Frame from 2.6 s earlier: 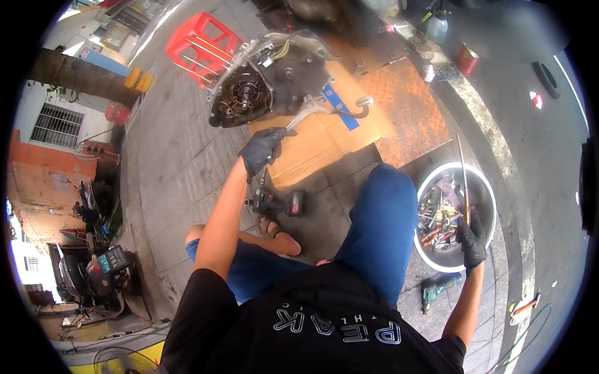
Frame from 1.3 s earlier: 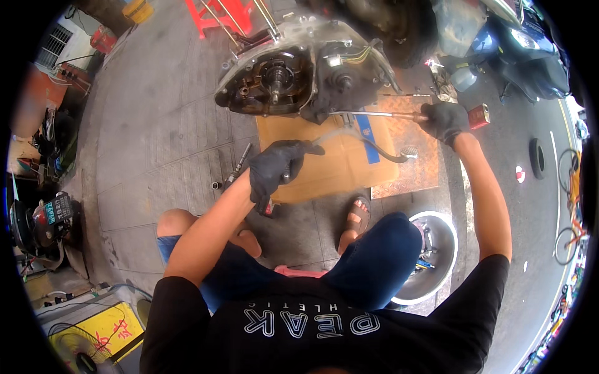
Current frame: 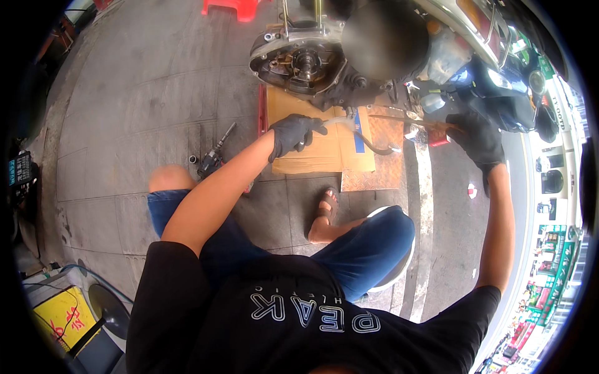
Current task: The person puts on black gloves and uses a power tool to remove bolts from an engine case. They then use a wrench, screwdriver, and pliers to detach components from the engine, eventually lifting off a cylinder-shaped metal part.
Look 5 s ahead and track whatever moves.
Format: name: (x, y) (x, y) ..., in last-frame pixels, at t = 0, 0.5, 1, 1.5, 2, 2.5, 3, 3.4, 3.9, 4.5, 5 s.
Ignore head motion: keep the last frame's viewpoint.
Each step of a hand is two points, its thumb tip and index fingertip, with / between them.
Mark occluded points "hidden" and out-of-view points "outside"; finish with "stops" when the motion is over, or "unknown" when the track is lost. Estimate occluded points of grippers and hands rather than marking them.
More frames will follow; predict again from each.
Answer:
long wooden-handled screwdriver: (418, 122) (399, 108) (380, 67) (362, 85) (355, 86) (383, 73) (355, 84) (384, 86) (392, 68) (363, 62) (356, 68)
left hand: (319, 120)/(323, 134) (323, 119)/(326, 133) (321, 120)/(327, 134) (317, 122)/(326, 131) (319, 123)/(329, 132) (321, 121)/(329, 125) stops
right hand: (452, 130)/(451, 118) (440, 119)/(436, 101) (363, 3)/(366, 1) outside/(335, 11) outside/(339, 8) (407, 5)/(395, 5) (367, 1)/(353, 12) (409, 25)/(400, 25) outside outside/(360, 1) outside/(356, 13)

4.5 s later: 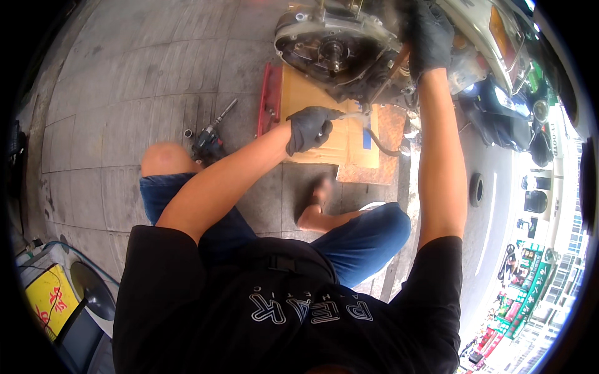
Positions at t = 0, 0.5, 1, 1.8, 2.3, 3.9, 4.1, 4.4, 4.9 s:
long wooden-handled screwdriver: (397, 65) (392, 71) (377, 85) (398, 245) (328, 269) hidden hidden hidden hidden
orange-handled pliers: hidden hidden hidden (350, 247) (350, 247) (400, 139) (385, 122) (378, 114) (371, 113)
left hand: (336, 111)/(342, 119) (333, 112)/(342, 116) (332, 110)/(337, 119) (299, 94)/(301, 102) (287, 77)/(293, 86) (331, 98)/(328, 98) (333, 108)/(324, 108) (333, 115)/(326, 119) (332, 115)/(332, 124)
right hand: outside/(408, 6) (411, 6)/(406, 18) (387, 20)/(387, 30) (428, 249)/(424, 245) (358, 262)/(351, 260) (409, 150)/(400, 141) (394, 134)/(384, 126) (386, 120)/(372, 112) (382, 111)/(372, 109)

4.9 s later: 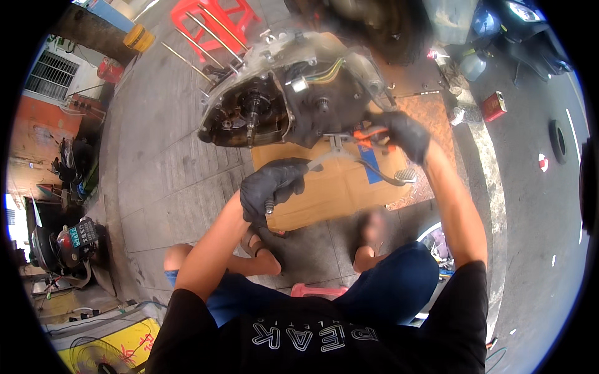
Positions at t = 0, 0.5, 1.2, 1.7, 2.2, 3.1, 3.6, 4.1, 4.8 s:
orange-handled pliers: (363, 137) (359, 144) (353, 123) (356, 124) (369, 117) (359, 111) (362, 110) (341, 109) (322, 108)
left hand: (301, 171)/(314, 176) (303, 169)/(317, 173) (302, 153)/(317, 158) (317, 137)/(334, 149) (322, 141)/(344, 141) (328, 138)/(349, 135) (329, 139)/(350, 146) (324, 134)/(335, 138) (303, 139)/(312, 143)
right hand: (376, 127)/(367, 129) (383, 129)/(367, 133) (377, 103)/(370, 113) (380, 124)/(375, 123) (397, 126)/(390, 125) (368, 91)/(376, 77) (376, 102)/(379, 89) (457, 227)/(455, 212) (377, 268)/(382, 266)

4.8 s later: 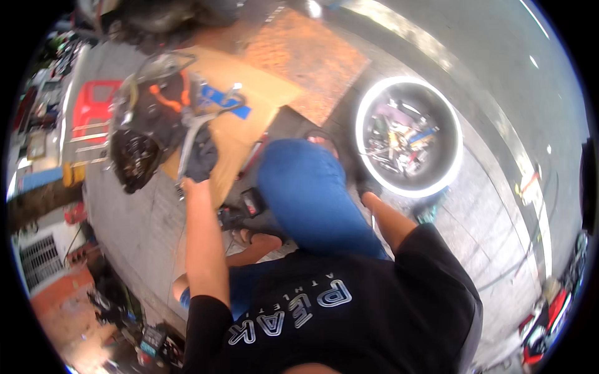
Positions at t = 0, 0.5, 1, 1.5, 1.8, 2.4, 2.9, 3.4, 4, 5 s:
long wooden-handled screwdriver: hidden hidden (349, 27) (263, 56) (266, 57) (259, 48) (235, 64) (238, 60) (221, 62) (247, 50)
orange-handled pliers: (178, 102) (183, 99) (185, 92) (187, 95) (186, 92) (179, 95) (183, 101) (192, 93) (178, 97) (177, 97)
left hand: (191, 130)/(197, 127) (199, 123)/(205, 117) (201, 117)/(212, 112) (201, 122)/(219, 111) (200, 119)/(217, 108) (199, 119)/(208, 118) (197, 130)/(206, 131) (203, 132)/(211, 129) (211, 126)/(201, 113) (194, 113)/(203, 103)
right hand: (363, 180)/(367, 176) (361, 188)/(362, 179) (399, 10)/(397, 17) (303, 14)/(300, 11) (306, 19)/(302, 20) outside/(280, 1) outside/(261, 8) (272, 7)/(268, 14) (252, 5)/(246, 12) (266, 2)/(266, 7)

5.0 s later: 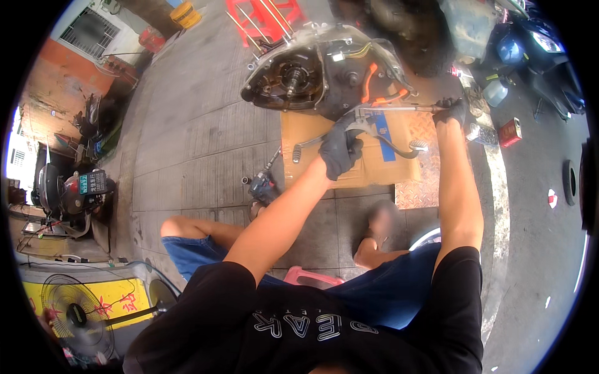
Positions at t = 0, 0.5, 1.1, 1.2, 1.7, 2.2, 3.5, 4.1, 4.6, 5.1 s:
long wooden-handled screwdriver: (412, 108) (410, 107) (442, 103) (451, 97) (394, 148) (347, 111) (364, 112) (355, 89) (373, 97) (356, 79)
orange-handled pliers: (372, 95) (375, 95) (381, 95) (376, 100) (380, 113) (380, 113) (382, 111) (387, 107) (475, 84) (428, 278)
left hand: (355, 113)/(365, 113) (359, 119)/(368, 117) (361, 110)/(370, 116) (353, 119)/(361, 120) (351, 217)/(356, 224) (346, 226)/(349, 228) (384, 129)/(389, 108) (385, 115)/(382, 107) (391, 116)/(387, 101) (363, 79)/(371, 64)
right hand: (456, 95)/(455, 99) (456, 92)/(453, 93) (499, 92)/(491, 81) (511, 80)/(503, 74) (531, 120)/(473, 119) (442, 39)/(402, 72) (396, 110)/(398, 91) (402, 104)/(403, 101) (484, 96)/(476, 82) (421, 275)/(420, 269)

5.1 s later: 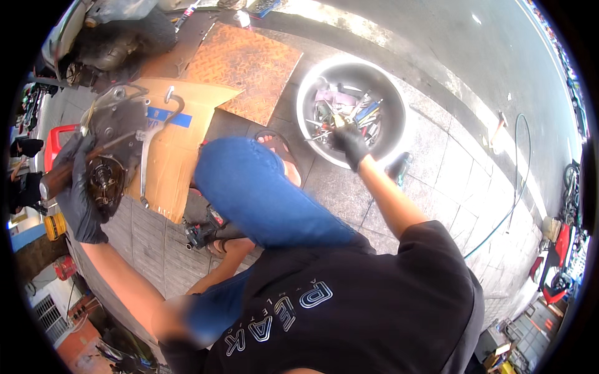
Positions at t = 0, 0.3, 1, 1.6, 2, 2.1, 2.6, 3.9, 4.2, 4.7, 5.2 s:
long wooden-handled screwdriver: (82, 161) (86, 157) (88, 180) (77, 165) (88, 152) (89, 153) (105, 149) (91, 147) (88, 141) (86, 149) (99, 161)
orange-handled pliers: (335, 123) (328, 156) (337, 141) (337, 141) hidden hidden hidden hidden hidden hidden hidden
long steel socket: hidden hidden (364, 141) (374, 124) (362, 91) (354, 82) (140, 67) (38, 180) (43, 151) (149, 165) (221, 175)
left hand: (80, 158)/(78, 144) (77, 156)/(77, 143) (71, 186)/(71, 168) (77, 153)/(79, 139) (92, 143)/(91, 127) (93, 142)/(92, 127) (116, 147)/(110, 136) (94, 142)/(92, 124) (88, 140)/(88, 119) (93, 142)/(91, 130) (80, 139)/(85, 128)
right hand: (329, 130)/(325, 127) (320, 174)/(321, 175) (365, 128)/(367, 123) (373, 117)/(374, 116) (359, 90)/(354, 92) (351, 80)/(346, 82) (141, 100)/(135, 56) (46, 196)/(26, 167) (34, 146)/(27, 124) unknown

